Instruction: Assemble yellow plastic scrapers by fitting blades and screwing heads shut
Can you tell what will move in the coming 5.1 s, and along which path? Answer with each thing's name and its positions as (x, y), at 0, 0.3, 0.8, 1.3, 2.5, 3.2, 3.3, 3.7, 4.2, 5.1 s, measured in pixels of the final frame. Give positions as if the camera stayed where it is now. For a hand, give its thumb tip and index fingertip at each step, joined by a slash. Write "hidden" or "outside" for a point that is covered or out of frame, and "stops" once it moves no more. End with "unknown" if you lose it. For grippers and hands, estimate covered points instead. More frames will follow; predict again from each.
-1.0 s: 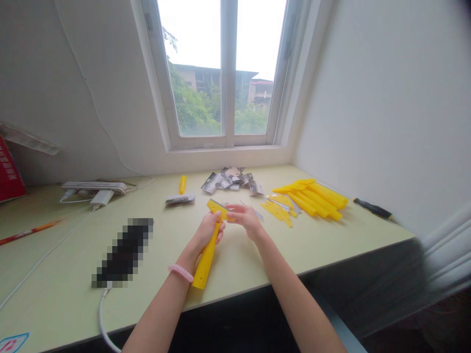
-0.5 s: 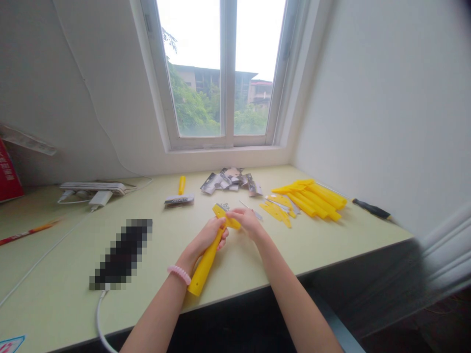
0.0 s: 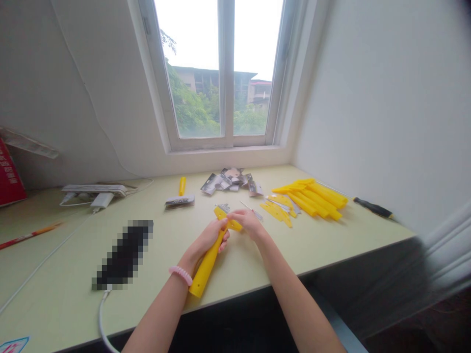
left hand: (227, 219)/(229, 227) (215, 213)/(216, 218) (215, 214)/(215, 220) (221, 217)/(221, 225) (223, 218)/(223, 224) (213, 214)/(215, 218) (214, 215)/(216, 219) (216, 216)/(218, 220) (219, 217)/(222, 220) (220, 217)/(223, 223)
right hand: (228, 217)/(226, 219) (237, 208)/(233, 208) (245, 210)/(240, 207) (240, 210)/(237, 211) (234, 207)/(231, 208) (230, 214)/(225, 214) (231, 214)/(226, 214) (233, 213)/(230, 213) (225, 219)/(223, 218) (226, 220)/(227, 213)

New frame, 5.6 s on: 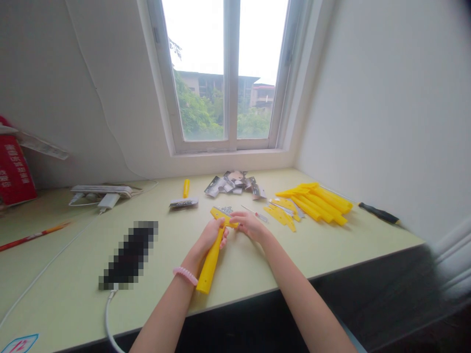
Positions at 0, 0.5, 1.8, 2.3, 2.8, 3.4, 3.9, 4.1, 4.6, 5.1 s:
yellow plastic scraper: (213, 254) (213, 256) (223, 230) (228, 221) (228, 220) (205, 226) (207, 230) (207, 230) stops
left hand: (224, 219)/(227, 225) (227, 221)/(229, 230) (221, 239)/(236, 224) (223, 233)/(236, 220) (221, 231)/(235, 222) (214, 209)/(208, 194) (216, 213)/(209, 198) (215, 214)/(208, 198) (217, 215)/(211, 200) (218, 217)/(212, 201)
right hand: (229, 222)/(228, 217) (230, 222)/(229, 223) (232, 220)/(234, 222) (235, 216)/(236, 215) (235, 213)/(235, 213) (232, 215)/(227, 214) (230, 212)/(227, 213) (231, 213)/(227, 213) (231, 214)/(227, 215) (234, 209)/(231, 210)

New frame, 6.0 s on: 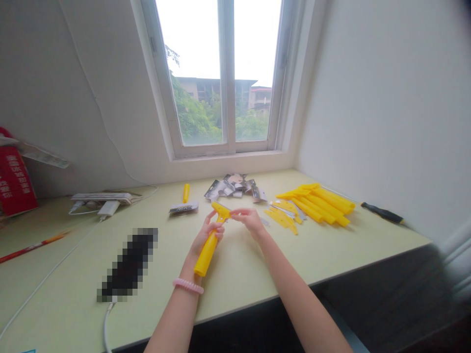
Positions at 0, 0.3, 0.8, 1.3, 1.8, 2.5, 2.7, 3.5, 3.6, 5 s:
small clear-handled screwdriver: (263, 221) (263, 221) (263, 221) (256, 218) (255, 205) (251, 212) stops
right hand: (232, 215)/(230, 213) (232, 215)/(233, 214) (233, 216)/(232, 214) (258, 216)/(258, 216) (262, 205)/(260, 206) (256, 210)/(252, 211) (256, 210)/(252, 211) (254, 211)/(255, 213) (255, 210)/(255, 213) (258, 209)/(257, 211)

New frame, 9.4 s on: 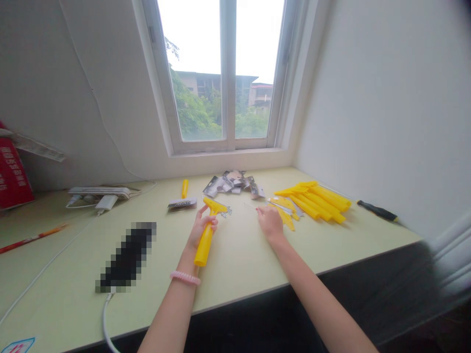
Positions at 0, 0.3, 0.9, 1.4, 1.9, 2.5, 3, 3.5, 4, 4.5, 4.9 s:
yellow plastic scraper: (207, 233) (207, 234) (208, 234) (211, 236) stops
left hand: (216, 218)/(208, 203) (216, 217)/(209, 203) (217, 217)/(210, 204) (222, 221)/(217, 206) (228, 225)/(224, 209) (229, 226)/(226, 208) (229, 227)/(227, 209) (230, 227)/(228, 210) (227, 225)/(223, 208) stops
right hand: (259, 210)/(256, 212) (245, 210)/(239, 209) (236, 209)/(231, 211) (243, 204)/(241, 205) (229, 207)/(228, 207) (230, 208)/(231, 209) (229, 208)/(231, 209) (230, 208)/(232, 211) (234, 205)/(233, 208) (262, 211)/(265, 212) (264, 201)/(263, 201)

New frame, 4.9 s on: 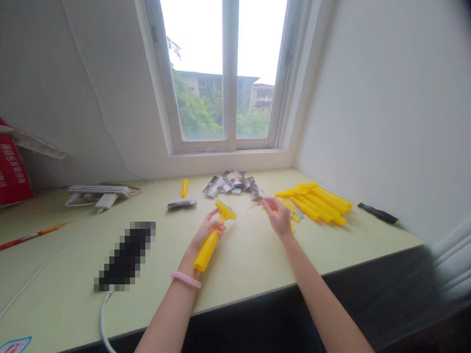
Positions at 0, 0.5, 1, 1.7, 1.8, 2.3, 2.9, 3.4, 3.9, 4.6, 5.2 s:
small clear-handled screwdriver: (260, 204) (247, 206) (244, 206) (247, 208) (247, 209) stops
right hand: (264, 202)/(263, 202) (256, 205)/(254, 204) (253, 207)/(251, 205) (258, 208)/(251, 204) (257, 207)/(253, 207) (257, 209)/(256, 209) (256, 209)/(256, 210) (258, 209)/(257, 209) (259, 210)/(259, 208) (256, 209)/(258, 211) (254, 210)/(256, 211)

